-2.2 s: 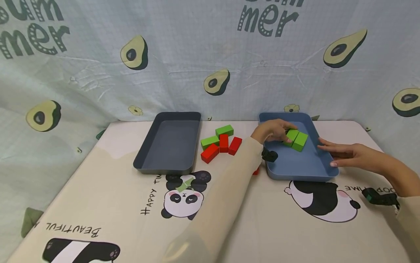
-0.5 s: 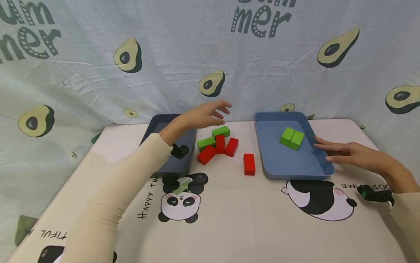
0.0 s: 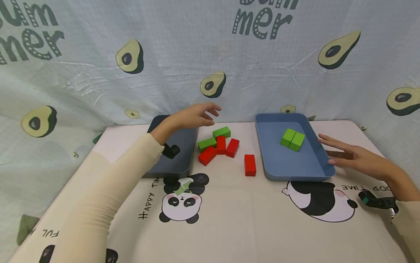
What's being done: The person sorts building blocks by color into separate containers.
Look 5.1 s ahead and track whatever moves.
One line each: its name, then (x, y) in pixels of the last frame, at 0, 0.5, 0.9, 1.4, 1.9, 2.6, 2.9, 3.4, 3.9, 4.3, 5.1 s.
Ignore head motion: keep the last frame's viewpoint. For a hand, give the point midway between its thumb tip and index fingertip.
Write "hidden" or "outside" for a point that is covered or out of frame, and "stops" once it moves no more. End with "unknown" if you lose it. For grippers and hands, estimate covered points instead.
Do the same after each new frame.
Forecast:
green rectangular block: (222, 132) (222, 132) (222, 132) (222, 132) (222, 132) (222, 132) (222, 132) (223, 132) (225, 130) (225, 129) (227, 123)
left hand: (215, 117) (211, 121) (212, 123) (215, 124) (218, 124) (220, 126) (220, 127) (220, 131) (223, 129) (223, 129) (227, 123)

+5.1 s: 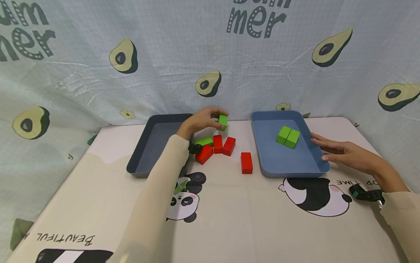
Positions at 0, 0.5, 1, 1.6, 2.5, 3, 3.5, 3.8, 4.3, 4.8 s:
green rectangular block: (222, 122) (227, 122) (230, 121) (233, 121) (236, 120) (239, 121) (240, 122) (242, 122) (246, 124) (249, 127)
left hand: (223, 122) (227, 123) (230, 122) (232, 122) (235, 121) (239, 122) (241, 123) (242, 123) (246, 125) (250, 127)

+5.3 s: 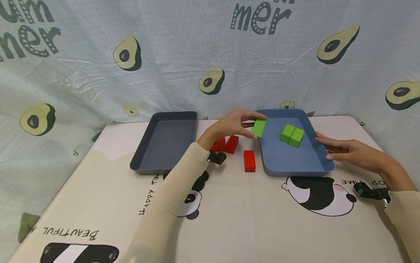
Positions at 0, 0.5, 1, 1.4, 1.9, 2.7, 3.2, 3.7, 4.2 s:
green rectangular block: (259, 128) (265, 130) (271, 133) (276, 136) (279, 136) (282, 138) (284, 138) (286, 140) (289, 140)
left hand: (259, 129) (265, 131) (272, 134) (277, 137) (279, 138) (282, 139) (284, 139) (287, 141) (290, 142)

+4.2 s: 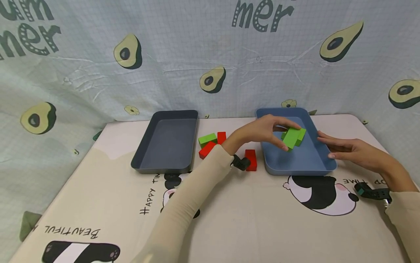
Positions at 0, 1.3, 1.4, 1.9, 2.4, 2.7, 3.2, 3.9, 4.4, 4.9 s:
green rectangular block: (291, 139) (305, 142) (305, 143) (300, 148) (299, 154) stops
left hand: (292, 141) (304, 143) (303, 144) (300, 149) (299, 155) (299, 155) (286, 147) (222, 131) (207, 134) (206, 140)

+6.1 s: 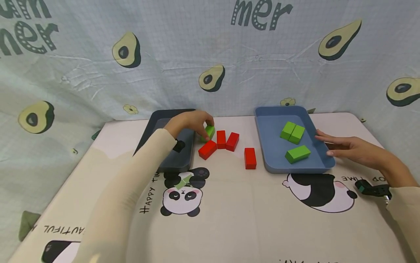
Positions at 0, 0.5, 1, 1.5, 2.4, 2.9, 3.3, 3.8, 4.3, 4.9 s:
green rectangular block: (209, 134) (210, 132) (210, 131) (213, 121) (216, 112) (222, 113) (227, 114) (232, 116) (234, 119) (239, 122)
left hand: (209, 134) (210, 134) (209, 132) (213, 123) (217, 114) (223, 115) (228, 117) (233, 118) (235, 120) (240, 123)

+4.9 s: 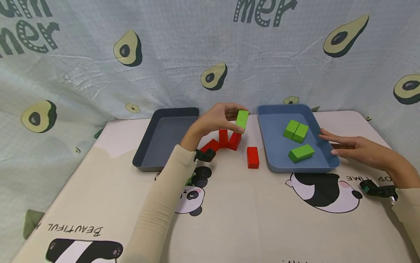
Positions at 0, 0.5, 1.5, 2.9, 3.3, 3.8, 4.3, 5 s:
green rectangular block: (241, 121) (247, 122) (254, 127) (262, 127) (263, 127) (267, 126) (271, 128) (276, 132)
left hand: (242, 121) (249, 124) (256, 128) (263, 128) (264, 129) (269, 128) (273, 130) (277, 135)

